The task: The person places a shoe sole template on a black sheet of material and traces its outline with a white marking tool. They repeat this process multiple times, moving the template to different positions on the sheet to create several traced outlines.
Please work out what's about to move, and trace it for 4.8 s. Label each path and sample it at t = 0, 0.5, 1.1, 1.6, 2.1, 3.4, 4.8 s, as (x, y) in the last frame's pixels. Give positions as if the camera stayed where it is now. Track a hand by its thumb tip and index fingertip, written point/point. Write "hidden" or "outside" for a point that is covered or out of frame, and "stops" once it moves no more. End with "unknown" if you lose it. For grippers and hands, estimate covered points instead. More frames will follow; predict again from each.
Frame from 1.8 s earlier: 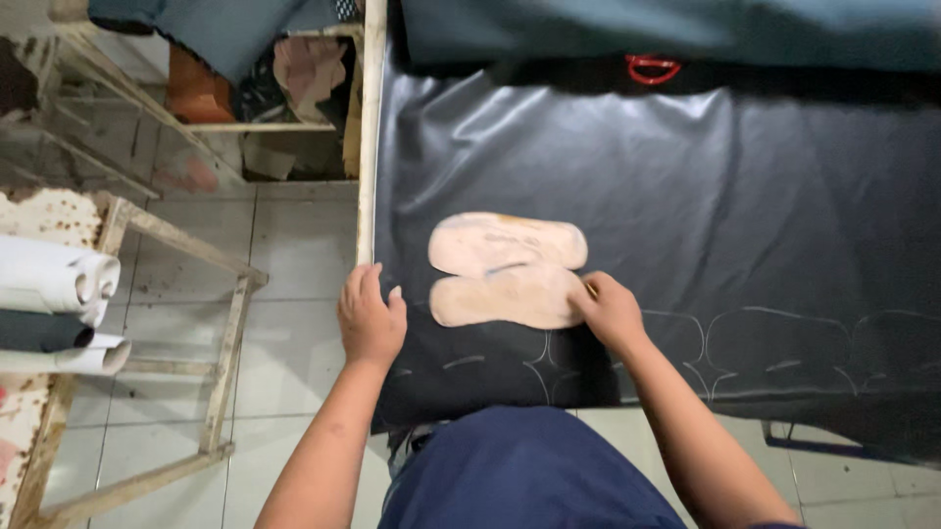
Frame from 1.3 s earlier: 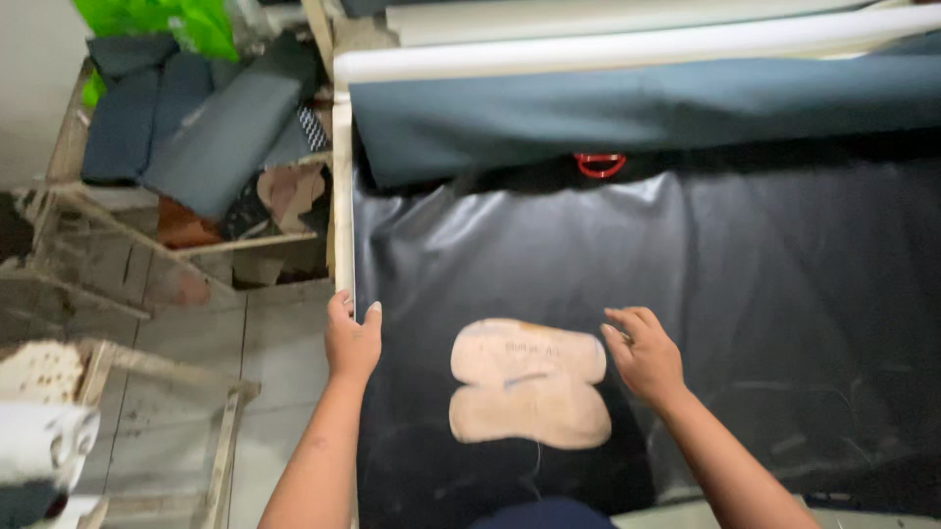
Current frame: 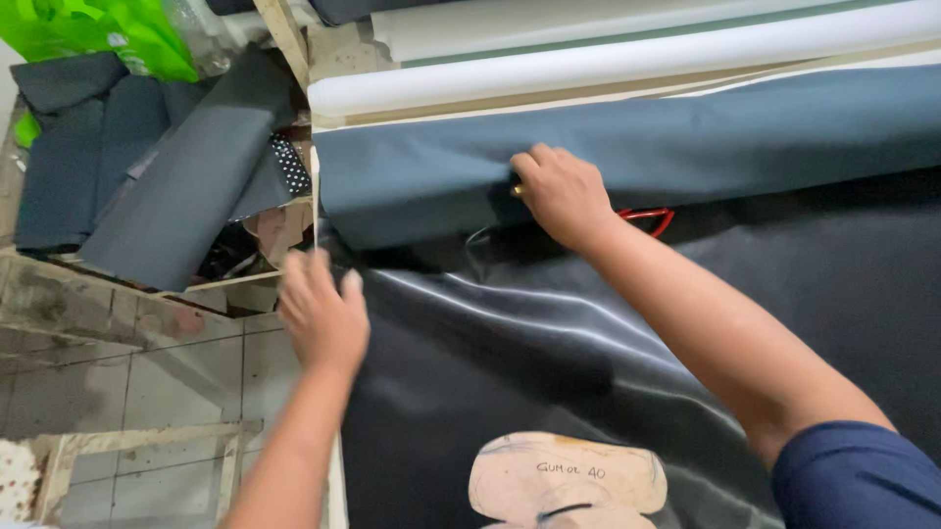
beige shoe sole template: (568, 497) (568, 497) (576, 507) (564, 470) (458, 490) (446, 483) (447, 478)
thin marking pen: (518, 191) (699, 508) (661, 509) (624, 499) (584, 489) (576, 501) hidden
left hand: (353, 276)/(317, 250) outside outside outside outside/(370, 528) outside/(358, 514) outside/(358, 512)
right hand: (515, 188)/(516, 164) (667, 509)/(702, 476) (654, 528)/(659, 525) (644, 508)/(636, 472) (552, 500)/(558, 459) (551, 515)/(547, 471) (550, 512)/(547, 470)

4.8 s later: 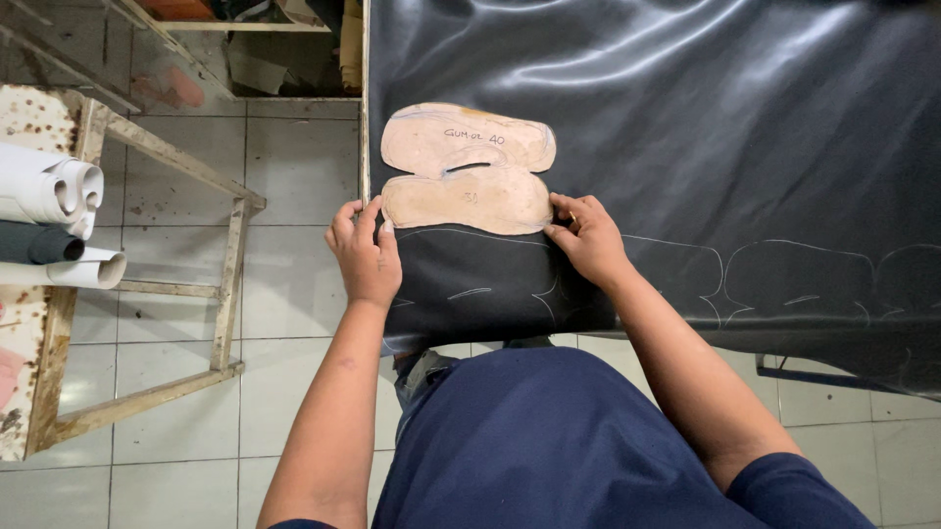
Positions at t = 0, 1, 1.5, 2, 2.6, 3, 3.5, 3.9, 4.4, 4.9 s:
thin marking pen: hidden hidden hidden hidden (386, 148) (472, 140) (569, 132) (551, 171) (547, 235) (549, 190)
left hand: (388, 228)/(381, 201) (522, 252)/(510, 209) (527, 253)/(521, 222) (531, 253)/(532, 214) (524, 269)/(507, 225) (519, 270)/(504, 221) (501, 233)/(507, 226) (502, 218)/(505, 220) (508, 183)/(517, 203) (486, 237)/(497, 223)
right hand: (547, 228)/(551, 196) (484, 184)/(485, 175) (458, 220)/(457, 216) (357, 192)/(363, 190) (359, 146)/(368, 143) (404, 86)/(410, 85) (559, 131)/(560, 126) (534, 169)/(538, 166) (540, 234)/(545, 231) (539, 189)/(536, 188)

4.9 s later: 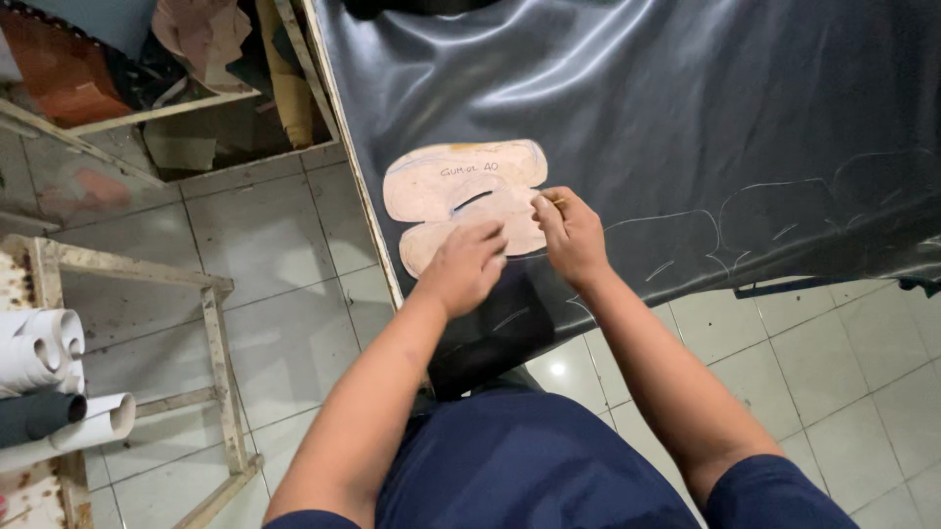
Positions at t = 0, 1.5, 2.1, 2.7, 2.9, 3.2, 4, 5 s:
beige shoe sole template: (470, 201) (468, 208) (630, 162) (603, 166) stops
thin marking pen: (548, 198) (565, 214) (709, 172) (689, 166) (687, 168) (694, 174) (692, 176) (687, 173)
left hand: (499, 258)/(502, 241) (499, 283)/(501, 243) (464, 256)/(450, 218) (544, 239)/(526, 211) (544, 235)/(533, 211) (544, 233)/(533, 212) (544, 232)/(528, 215) (544, 235)/(542, 217)
right hand: (540, 200)/(534, 199) (541, 214)/(561, 208) (692, 186)/(709, 182) (673, 178)/(673, 171) (670, 178)/(670, 173) stops

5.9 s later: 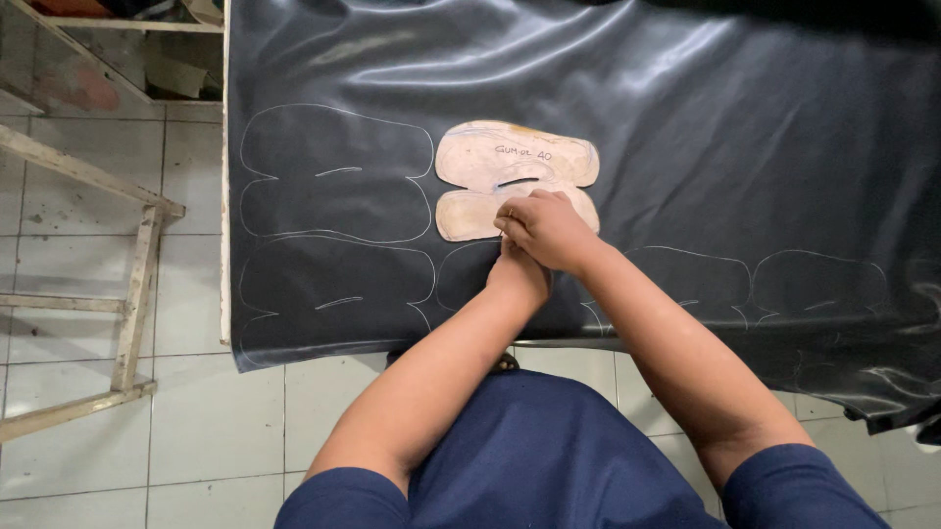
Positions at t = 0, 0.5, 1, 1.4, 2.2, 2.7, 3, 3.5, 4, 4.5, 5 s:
thin marking pen: hidden hidden hidden (437, 157) (618, 140) (598, 186) (616, 230) (520, 245) (548, 195) (579, 180) (624, 212)
left hand: (546, 270)/(541, 239) (538, 267)/(540, 238) (527, 268)/(530, 242) (527, 275)/(545, 228) (522, 279)/(527, 237) (525, 279)/(529, 242) (534, 250)/(528, 242) (540, 213)/(540, 242) (510, 255)/(528, 240) (503, 256)/(528, 237) (502, 265)/(525, 238)
right hand: (499, 225)/(500, 223) (434, 218)/(436, 219) (460, 176)/(462, 177) (421, 149)/(427, 147) (600, 134)/(602, 131) (582, 178)/(582, 176) (608, 225)/(608, 224) (511, 248)/(510, 244) (539, 191)/(534, 193) (564, 172)/(563, 180) (613, 203)/(613, 212)

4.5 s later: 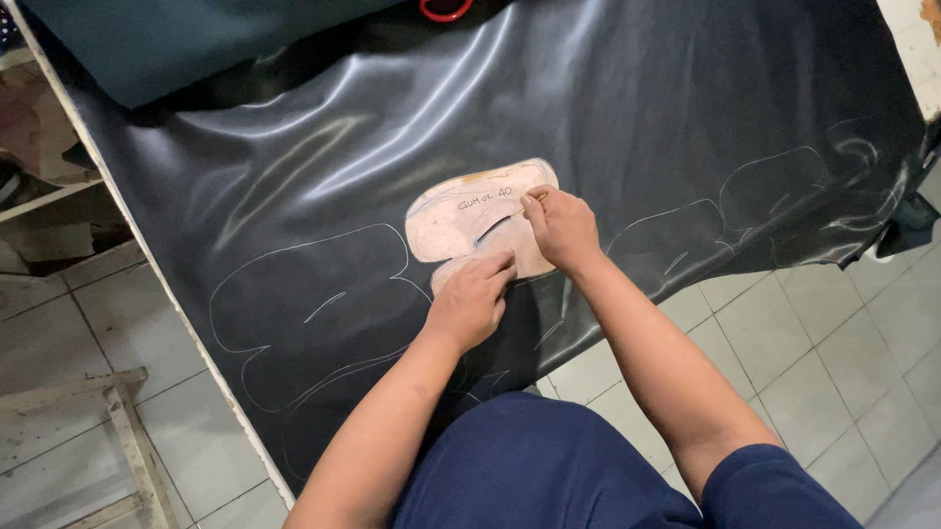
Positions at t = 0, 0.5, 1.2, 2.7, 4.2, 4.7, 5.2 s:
beige shoe sole template: (487, 226) (489, 230) (623, 143) (605, 169) (598, 168) (579, 168) (590, 167)
thin marking pen: (535, 197) (585, 204) (703, 153) (678, 173) hidden hidden hidden
left hand: (500, 298)/(514, 270) (502, 305)/(511, 271) (456, 271)/(445, 243) (568, 245)/(550, 224) (626, 235)/(609, 213) (655, 248)/(629, 223) (663, 245)/(641, 220)
right hand: (519, 197)/(519, 201) (573, 201)/(574, 206) (674, 162)/(688, 164) (667, 189)/(667, 164) (667, 182)/(669, 161) (629, 205)/(622, 206) (591, 230)/(584, 233)

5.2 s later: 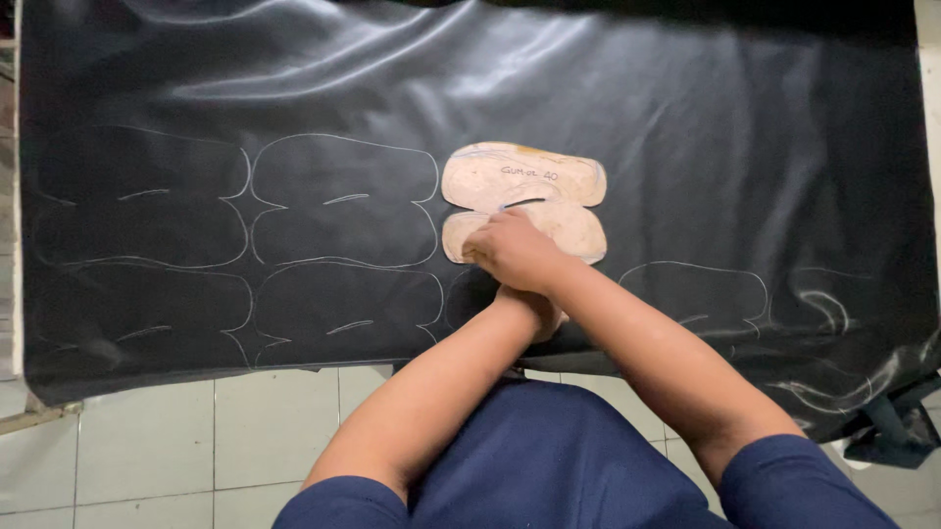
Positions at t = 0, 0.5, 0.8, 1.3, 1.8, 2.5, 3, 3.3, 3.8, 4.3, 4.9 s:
thin marking pen: hidden (464, 203) (464, 194) (494, 130) (624, 174) (622, 246) (525, 266) (589, 240) (545, 212) (530, 216) (610, 241)
left hand: (563, 314)/(558, 281) (561, 312)/(555, 279) (560, 315)/(549, 275) (553, 312)/(541, 264) (549, 313)/(541, 263) (544, 264)/(538, 259) (551, 231)/(548, 256) (525, 279)/(543, 257) (520, 287)/(537, 265) (521, 289)/(535, 268) (516, 265)/(531, 227)
right hand: (475, 258)/(470, 259) (457, 208)/(461, 209) (456, 198)/(459, 196) (481, 132)/(484, 128) (611, 172)/(613, 168) (614, 245)/(613, 244) (522, 272)/(521, 264) (583, 236)/(580, 234) (534, 209)/(535, 210) (529, 213)/(530, 213) (594, 255)/(607, 261)

